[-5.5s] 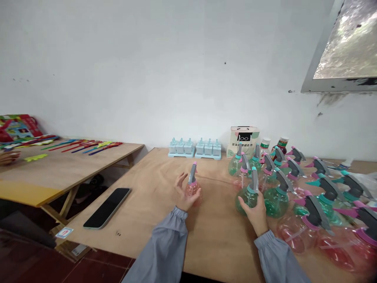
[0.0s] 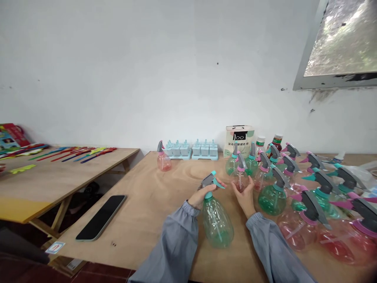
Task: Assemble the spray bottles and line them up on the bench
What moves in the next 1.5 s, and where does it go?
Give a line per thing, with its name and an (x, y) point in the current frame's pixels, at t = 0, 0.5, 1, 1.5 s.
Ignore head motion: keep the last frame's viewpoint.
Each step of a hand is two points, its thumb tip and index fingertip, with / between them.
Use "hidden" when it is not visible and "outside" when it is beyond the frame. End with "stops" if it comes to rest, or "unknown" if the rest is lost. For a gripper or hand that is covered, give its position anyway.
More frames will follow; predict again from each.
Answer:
green spray bottle: (217, 218) (217, 215) (197, 208) (150, 181)
left hand: (217, 186)/(220, 184) (214, 179)/(213, 184) (206, 178)/(208, 178) (152, 163)/(150, 162)
right hand: (233, 184)/(249, 175) (232, 184)/(249, 175) (232, 184)/(249, 175) (227, 191)/(240, 179)

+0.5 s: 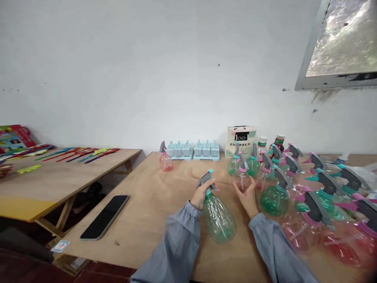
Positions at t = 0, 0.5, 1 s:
green spray bottle: (219, 215) (199, 207) (152, 181)
left hand: (216, 179)/(215, 184) (208, 177)/(210, 178) (154, 163)/(152, 162)
right hand: (234, 184)/(250, 175) (234, 184)/(251, 175) (229, 191)/(242, 179)

